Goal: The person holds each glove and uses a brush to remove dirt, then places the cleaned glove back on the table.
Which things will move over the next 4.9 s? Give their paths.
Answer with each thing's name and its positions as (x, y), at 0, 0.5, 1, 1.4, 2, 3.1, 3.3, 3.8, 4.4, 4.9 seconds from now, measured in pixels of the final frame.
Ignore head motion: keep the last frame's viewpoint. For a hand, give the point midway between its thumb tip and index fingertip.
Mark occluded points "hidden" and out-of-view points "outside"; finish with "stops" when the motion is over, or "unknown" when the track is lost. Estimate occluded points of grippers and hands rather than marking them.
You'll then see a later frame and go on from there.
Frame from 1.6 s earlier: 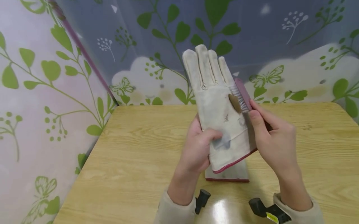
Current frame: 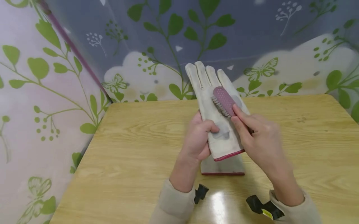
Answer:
white work glove with red cuff trim and gray stains: (219, 114) (225, 115) (232, 120) (239, 124) (244, 129) (176, 141) (179, 145) (180, 143) (183, 144) (183, 144)
pink scrub brush with white bristles: (230, 108) (241, 116) (248, 114) (263, 123) (274, 134) (273, 123) (274, 124) (274, 127) (272, 133) (272, 134)
brown elongated clump of dirt: (225, 110) (230, 113) (234, 115) (250, 124) (254, 136) stops
left hand: (215, 113) (222, 116) (226, 116) (235, 117) (236, 119) (169, 133) (167, 140) (166, 139) (167, 145) (169, 143)
right hand: (228, 118) (240, 122) (249, 118) (262, 126) (272, 133) (270, 127) (269, 130) (271, 132) (268, 140) (267, 144)

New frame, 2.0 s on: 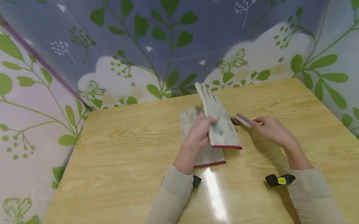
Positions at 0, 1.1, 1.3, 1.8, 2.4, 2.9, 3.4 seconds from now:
white work glove with red cuff trim and gray stains: (220, 120) (158, 140) (162, 144) (163, 142) (165, 143) stops
pink scrub brush with white bristles: (247, 122) (245, 112) (246, 112) (247, 115) (246, 121) (246, 122) hidden
left hand: (211, 112) (149, 134) (148, 140) (147, 140) (149, 145) (151, 143) unknown
right hand: (246, 121) (242, 116) (242, 118) (245, 121) (243, 128) (242, 132) unknown

